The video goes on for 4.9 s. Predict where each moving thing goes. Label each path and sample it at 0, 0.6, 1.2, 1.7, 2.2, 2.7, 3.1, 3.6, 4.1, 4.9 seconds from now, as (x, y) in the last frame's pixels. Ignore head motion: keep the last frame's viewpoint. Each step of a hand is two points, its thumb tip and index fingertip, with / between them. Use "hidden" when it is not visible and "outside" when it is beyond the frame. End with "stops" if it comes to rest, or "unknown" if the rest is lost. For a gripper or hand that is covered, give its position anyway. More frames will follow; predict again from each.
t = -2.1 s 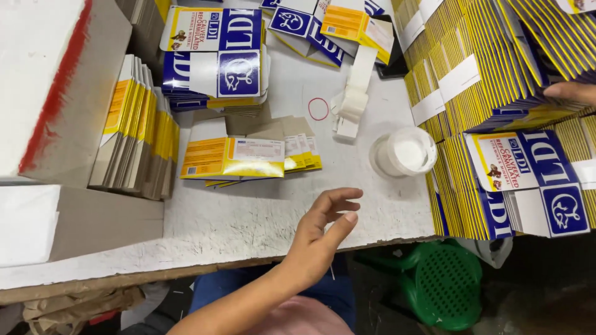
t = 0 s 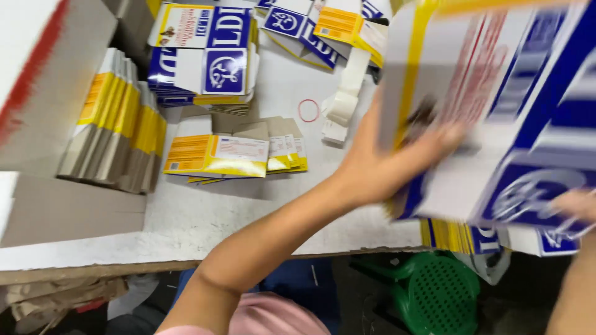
thick bundle of flat yellow-and-blue cartons: (498, 116) (295, 217) (288, 212) (280, 214) (283, 212) (281, 242) (210, 256) (208, 254) (212, 255) (212, 261)
small bunch of flat blue LDI cartons: (202, 49) (202, 49) (202, 49) (202, 49) (202, 49) (202, 49) (202, 49) (202, 49) (195, 57) (166, 55)
left hand: (450, 142)/(430, 91) (244, 278)/(215, 163) (261, 261)/(202, 170) (261, 258)/(228, 183) (255, 254)/(192, 172) (228, 270)/(201, 203) (181, 274)/(169, 230) (181, 273)/(171, 233) (181, 272)/(169, 231) (166, 266)/(164, 224)

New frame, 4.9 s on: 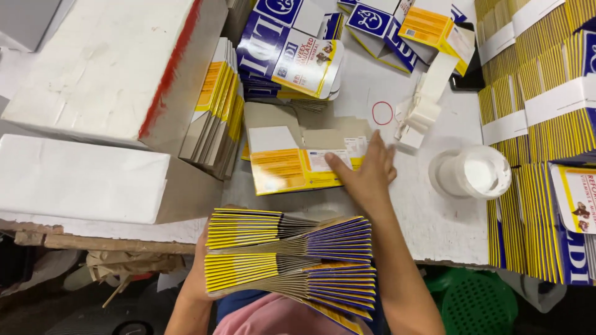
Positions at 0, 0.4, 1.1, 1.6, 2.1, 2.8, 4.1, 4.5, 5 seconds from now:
thick bundle of flat yellow-and-blue cartons: (292, 261) (296, 253) (302, 182) (364, 191) (360, 197) (325, 191) (327, 209) (328, 207) (323, 206)
thin stack of flat cartons with orange-yellow backs: (305, 158) (298, 161) (499, 246) hidden hidden hidden hidden hidden hidden
small bunch of flat blue LDI cartons: (291, 47) (291, 47) (291, 47) (291, 47) (291, 47) (291, 47) (291, 47) (291, 22) (306, 17)
left hand: (250, 260)/(244, 215) (263, 272)/(248, 216) (310, 226)/(292, 210) (352, 289)/(286, 190) (312, 240)/(303, 160) (280, 205)/(257, 137) (288, 230)/(261, 168) (286, 234)/(261, 166) (284, 229)/(262, 165)
right hand: (332, 161)/(380, 131) (325, 168)/(344, 141) (521, 270)/(561, 235) (399, 216)/(421, 168) (374, 225)/(401, 164) (351, 236)/(354, 216) (344, 112)/(352, 42) (317, 83)/outside (324, 68)/outside

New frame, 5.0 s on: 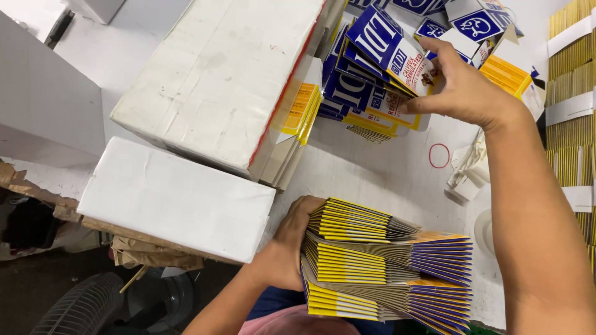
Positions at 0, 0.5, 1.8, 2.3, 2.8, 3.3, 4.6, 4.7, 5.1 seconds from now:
thick bundle of flat yellow-and-blue cartons: (386, 263) (387, 263) (392, 248) (324, 305) (286, 305) (310, 324) (397, 266) (401, 269) (403, 275)
small bunch of flat blue LDI cartons: (396, 54) (381, 59) hidden (440, 219) (412, 249) (422, 221) hidden hidden hidden
left hand: (336, 275)/(327, 203) (336, 276)/(328, 203) (348, 277)/(331, 205) (290, 295)/(297, 264) (264, 300)/(272, 279) (280, 282)/(289, 265) (358, 288)/(352, 209) (357, 287)/(351, 209) (355, 287)/(348, 214)
right hand: (407, 112)/(425, 40) (393, 128)/(413, 56) unknown

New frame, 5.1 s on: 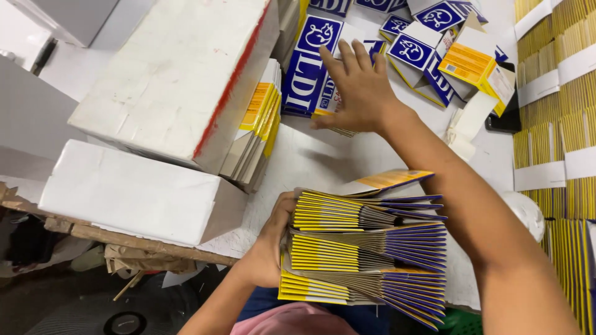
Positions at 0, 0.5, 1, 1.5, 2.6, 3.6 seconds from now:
thick bundle of flat yellow-and-blue cartons: (363, 251) (359, 252) (355, 247) (344, 265) (350, 247) (357, 260)
single flat blue LDI carton: (321, 70) (337, 66) (332, 72) (343, 66) hidden hidden
left hand: (320, 267)/(310, 200) (309, 271)/(300, 204) (306, 277)/(299, 199) (299, 279)/(291, 211) (315, 274)/(306, 205) (340, 299)/(348, 265)
right hand: (317, 120)/(325, 42) (326, 65)/outside (319, 83)/outside (378, 23)/(397, 15) (396, 225)/(381, 207) (372, 283)/(371, 256)

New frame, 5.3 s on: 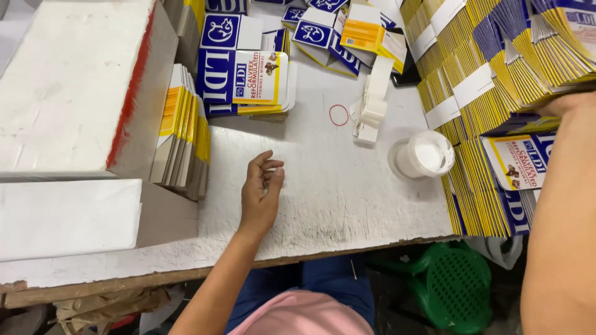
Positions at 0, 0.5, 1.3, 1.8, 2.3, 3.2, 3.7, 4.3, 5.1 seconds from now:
stack of flat blue LDI cartons: (242, 67) (242, 67) (242, 67) (254, 51) (259, 188) (248, 183) (276, 204) (307, 208) (349, 175)
stack of flat blue LDI cartons: hidden hidden hidden hidden (246, 75) (343, 130) hidden hidden hidden
left hand: (280, 170)/(272, 152) (282, 173)/(273, 154) (271, 167)/(265, 151) (257, 162)/(258, 150) (253, 213)/(225, 190) (243, 188)/(212, 161) (278, 198)/(244, 156) (308, 235)/(264, 174) (361, 228)/(315, 179)

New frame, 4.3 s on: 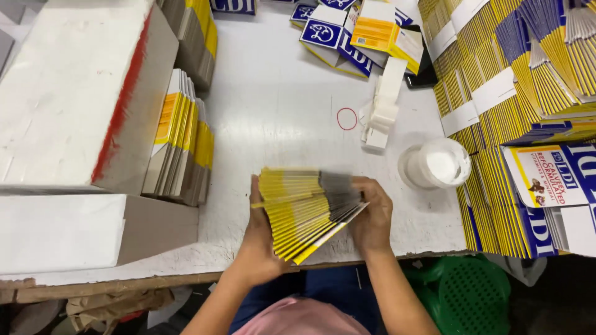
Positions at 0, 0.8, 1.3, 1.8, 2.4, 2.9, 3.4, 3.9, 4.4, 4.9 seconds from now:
stack of flat blue LDI cartons: (307, 212) (351, 180) (354, 182) (361, 182) (364, 183) (361, 182) (393, 157) (376, 167) (365, 171) (318, 215)
few flat LDI cartons: hidden hidden hidden hidden hidden (304, 169) (274, 100) (319, 145) hidden hidden
left hand: (308, 239)/(263, 176) (362, 235)/(316, 183) (345, 184)/(333, 173) (362, 198)/(341, 173) (362, 198)/(344, 169) (310, 189)/(304, 156) (272, 160)/(271, 115) (316, 177)/(314, 144) (372, 264)/(326, 151) (314, 241)/(270, 175)
right hand: (368, 187)/(352, 183) (357, 166)/(342, 135) (357, 173)/(342, 139) (354, 171)/(339, 141) (356, 172)/(342, 140) (371, 174)/(358, 135) (428, 136)/(421, 92) (398, 147)/(389, 104) (378, 148)/(373, 109) (374, 170)/(357, 166)

